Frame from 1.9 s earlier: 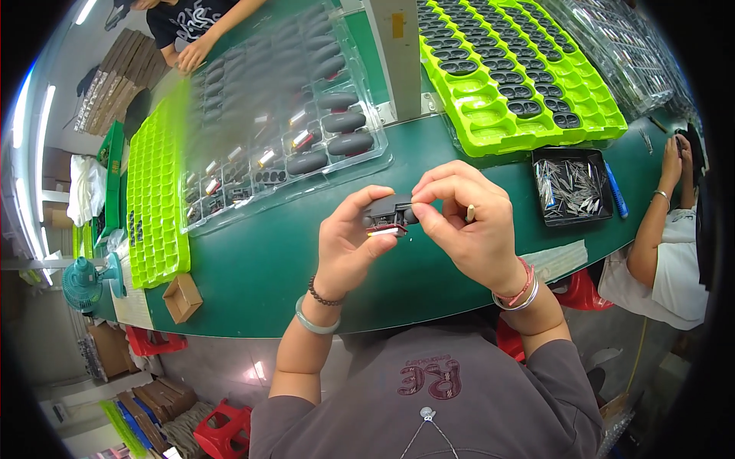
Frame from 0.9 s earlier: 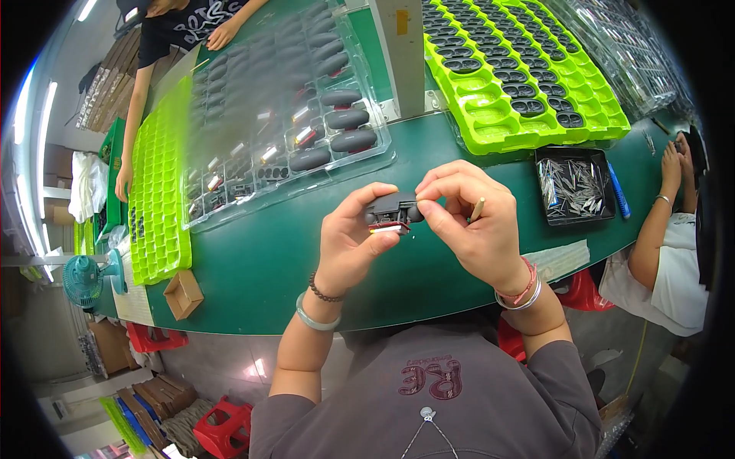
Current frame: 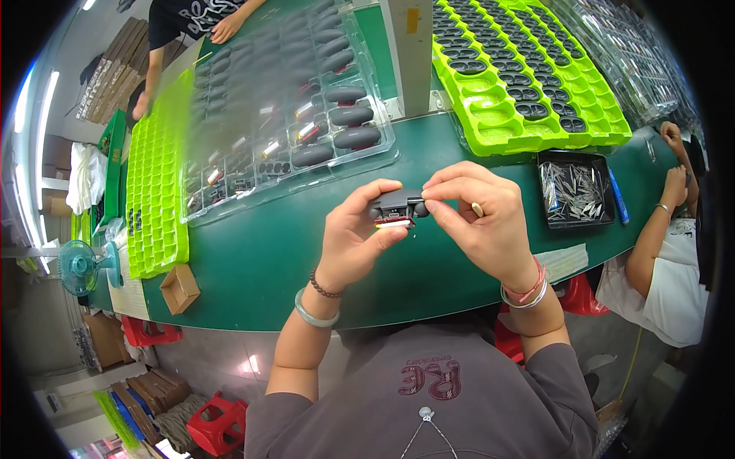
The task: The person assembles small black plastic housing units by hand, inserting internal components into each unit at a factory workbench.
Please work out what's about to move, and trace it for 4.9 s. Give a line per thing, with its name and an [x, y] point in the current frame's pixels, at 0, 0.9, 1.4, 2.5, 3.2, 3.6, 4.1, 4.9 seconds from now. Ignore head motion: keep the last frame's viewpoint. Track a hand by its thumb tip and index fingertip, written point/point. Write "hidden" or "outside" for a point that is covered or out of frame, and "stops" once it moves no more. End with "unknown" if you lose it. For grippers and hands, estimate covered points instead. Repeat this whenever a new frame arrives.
black earbud case housing with battery: [396, 208] [407, 213] [408, 215] [415, 222] stops
thin wooden stick: [478, 210] [492, 209] [493, 213] [494, 223] [493, 213] [495, 215] [499, 212] [498, 218]
small metal hinge pin: [416, 200] [428, 207] [429, 209] hidden hidden hidden hidden hidden
left hand: [405, 233]/[395, 183] [414, 238]/[406, 190] [413, 241]/[405, 193] [422, 245]/[418, 204] [419, 240]/[413, 196] stops
right hand: [437, 204]/[435, 194] [456, 213]/[440, 197] [458, 214]/[440, 201] [447, 225]/[440, 214] [453, 218]/[449, 209] [453, 222]/[450, 214] [458, 218]/[453, 209] [452, 221]/[446, 212]

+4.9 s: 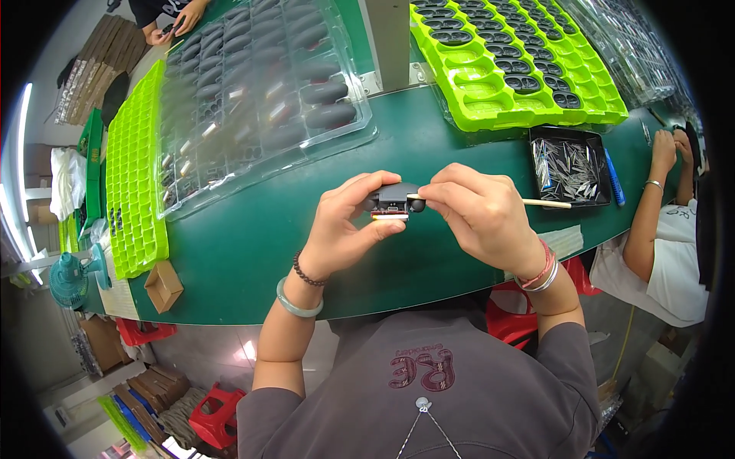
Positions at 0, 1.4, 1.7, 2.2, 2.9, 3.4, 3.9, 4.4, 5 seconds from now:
black earbud case housing with battery: [394, 202] [372, 186] [374, 189] [390, 178] [388, 172] [390, 171] [385, 160] [312, 51] [311, 52]
thin wooden stick: [489, 200] [465, 175] [437, 188] [433, 174] [455, 188] [461, 211] [442, 178] [449, 156] [449, 149]
left hand: [403, 226]/[397, 179] [377, 217]/[368, 158] [372, 217]/[368, 158] [387, 199]/[374, 157] [364, 176]/[383, 170] [376, 179]/[389, 162] [363, 167]/[370, 133] [305, 59]/[299, 46] [285, 132]/[282, 120]
right hand: [439, 203]/[432, 194] [442, 191]/[431, 151] [408, 206]/[384, 166] [402, 196]/[403, 164] [410, 181]/[390, 144] [411, 198]/[392, 145] [410, 193]/[405, 129] [417, 164]/[420, 126] [417, 159]/[422, 127]

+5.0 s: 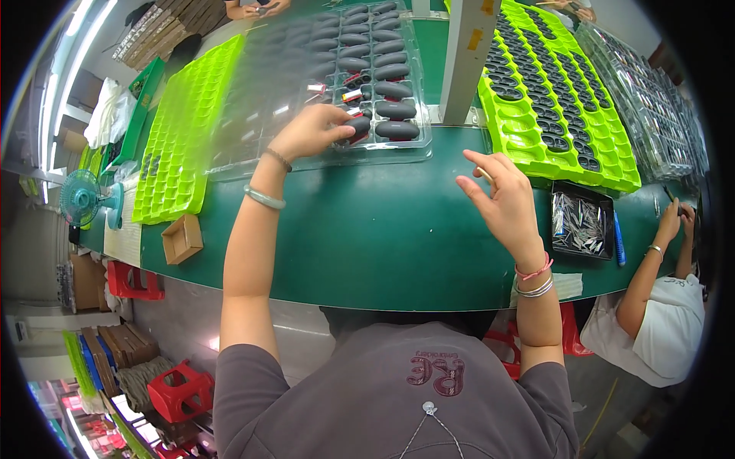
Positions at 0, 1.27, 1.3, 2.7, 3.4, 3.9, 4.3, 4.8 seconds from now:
thin wooden stick: [488, 179] [514, 191] [514, 200] [573, 203] [512, 215] [484, 211] [481, 213] [479, 220]
black earbud case housing with battery: [355, 115] [407, 120] [419, 125] [626, 176] [490, 178] [455, 174] [449, 177] [443, 188]
black oval plastic lid: [555, 142] [555, 142] [555, 142] hidden [436, 171] [414, 177] [415, 187] [413, 189]
left hand: [351, 133]/[349, 122] [389, 130]/[391, 113] [401, 140]/[403, 116] [549, 150]/[545, 139] [426, 186]/[422, 156] [405, 171]/[412, 146] [414, 182]/[415, 158] [412, 185]/[413, 163]
right hand: [462, 181]/[471, 157] [477, 179]/[473, 155] [479, 178]/[474, 156] [634, 189]/[617, 155] [501, 176]/[470, 168] [475, 165]/[444, 164] [468, 171]/[441, 167] [460, 183]/[435, 181]

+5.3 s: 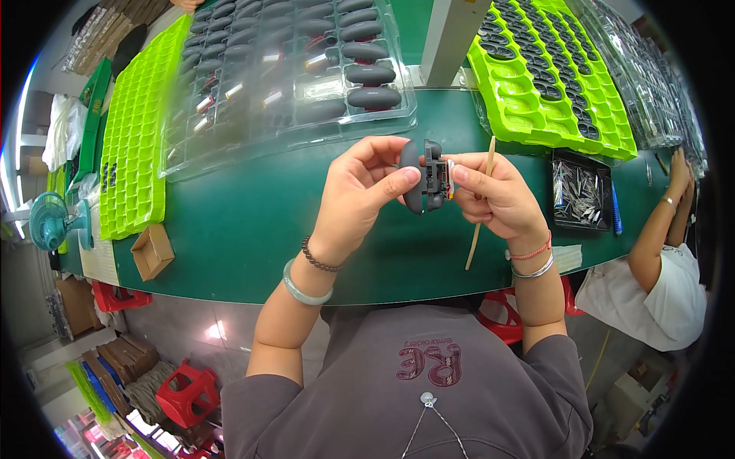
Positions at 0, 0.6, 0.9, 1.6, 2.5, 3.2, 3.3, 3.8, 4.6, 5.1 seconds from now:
thin wooden stick: [480, 203] [480, 204] [482, 205] [481, 210] hidden [590, 187] [593, 183] [519, 217] [511, 226] [543, 216]
black earbud case housing with battery: [436, 176] [435, 177] [435, 178] [430, 188] [420, 187] [424, 189] [422, 187] [434, 200] [431, 198] [441, 206]
black oval plastic lid: [411, 177] [411, 178] [412, 178] [416, 188] [445, 178] [447, 182] [445, 179] [443, 187] [442, 185] [452, 193]
left hand: [414, 171]/[409, 144] [416, 174]/[408, 144] [418, 175]/[410, 148] [414, 176]/[410, 158] [421, 196]/[421, 159] [425, 196]/[427, 162] [422, 198]/[424, 162] [435, 222]/[438, 166] [436, 223]/[437, 167] [445, 227]/[448, 177]
right hand: [456, 166]/[428, 166] [454, 168]/[429, 166] [452, 173]/[428, 168] [442, 188]/[423, 171] [536, 201]/[536, 186] [576, 190]/[578, 188] [577, 188]/[579, 186] [471, 196]/[476, 189] [473, 203]/[477, 197] [525, 215]/[521, 169]

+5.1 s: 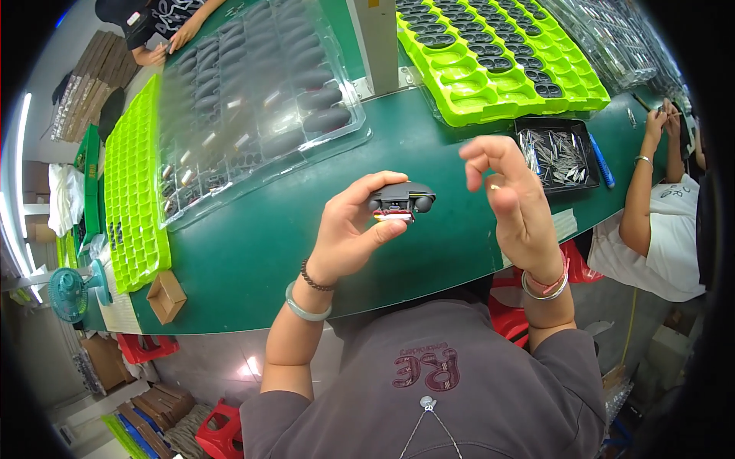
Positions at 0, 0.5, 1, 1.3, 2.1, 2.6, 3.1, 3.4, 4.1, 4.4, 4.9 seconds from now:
thin wooden stick: [496, 189] [494, 217] [497, 219] [499, 224] [494, 224] [493, 213] [500, 217] [500, 213] [506, 207] [494, 199] [442, 149]
black earbud case housing with battery: [400, 205] [409, 214] [411, 215] [417, 218] [416, 218] [406, 216] [410, 219] [410, 215] [402, 209] [396, 202] [377, 185]
black oval plastic lid: [403, 190] [412, 199] [414, 202] [419, 206] [418, 206] [409, 202] [412, 207] [412, 201] [404, 194] [399, 190] [381, 172]
small metal hinge pin: [420, 194] [430, 203] [433, 207] [437, 212] hidden hidden hidden hidden hidden hidden hidden
left hand: [407, 224]/[402, 176] [415, 234]/[413, 188] [418, 235]/[414, 189] [423, 239]/[423, 197] [421, 236]/[421, 198] [415, 236]/[413, 190] [420, 240]/[418, 195] [418, 237]/[417, 192] [413, 235]/[406, 179] [408, 225]/[401, 177] [371, 205]/[377, 156]
right hand: [473, 193]/[465, 149] [456, 216]/[446, 197] [456, 217]/[446, 201] [458, 218]/[447, 205] [452, 216]/[444, 201] [453, 214]/[449, 205] [454, 217]/[448, 208] [456, 215]/[447, 205] [456, 217]/[452, 204] [440, 198]/[432, 189] [418, 173]/[395, 145]

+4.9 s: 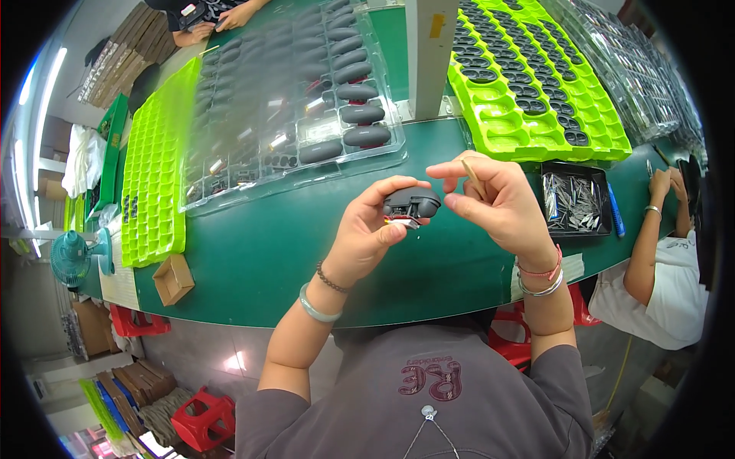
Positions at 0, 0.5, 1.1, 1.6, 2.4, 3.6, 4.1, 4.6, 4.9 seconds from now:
thin wooden stick: [475, 184] [464, 194] [459, 197] [459, 204] [467, 184] [549, 181] [570, 173] [507, 202] [487, 214]
black earbud case housing with battery: [409, 208] [428, 198] [419, 192] [420, 201] [317, 126] stops
black oval plastic lid: [415, 196] [436, 195] [427, 189] [424, 197] [316, 124] stops
black earbud case housing with battery: [316, 104] [316, 104] [316, 104] [316, 104] [317, 103] [544, 117] [589, 117] [468, 158] [448, 181]
black oval plastic lid: [531, 106] [531, 106] [531, 106] [531, 106] [531, 106] hidden hidden [430, 158] [400, 187]
left hand: [403, 227]/[412, 179] [418, 215]/[414, 181] [407, 202]/[404, 182] [416, 213]/[409, 170] [315, 109]/[306, 103] [480, 106]/[482, 88] [521, 106]/[519, 102] [417, 172]/[417, 152] [390, 191]/[385, 152]
right hand: [450, 202]/[434, 173] [431, 209]/[432, 175] [425, 208]/[421, 179] [429, 219]/[424, 171] [438, 194]/[440, 159] [544, 132]/[535, 121] [605, 129]/[589, 117] [472, 176]/[462, 161] [447, 207]/[438, 189]

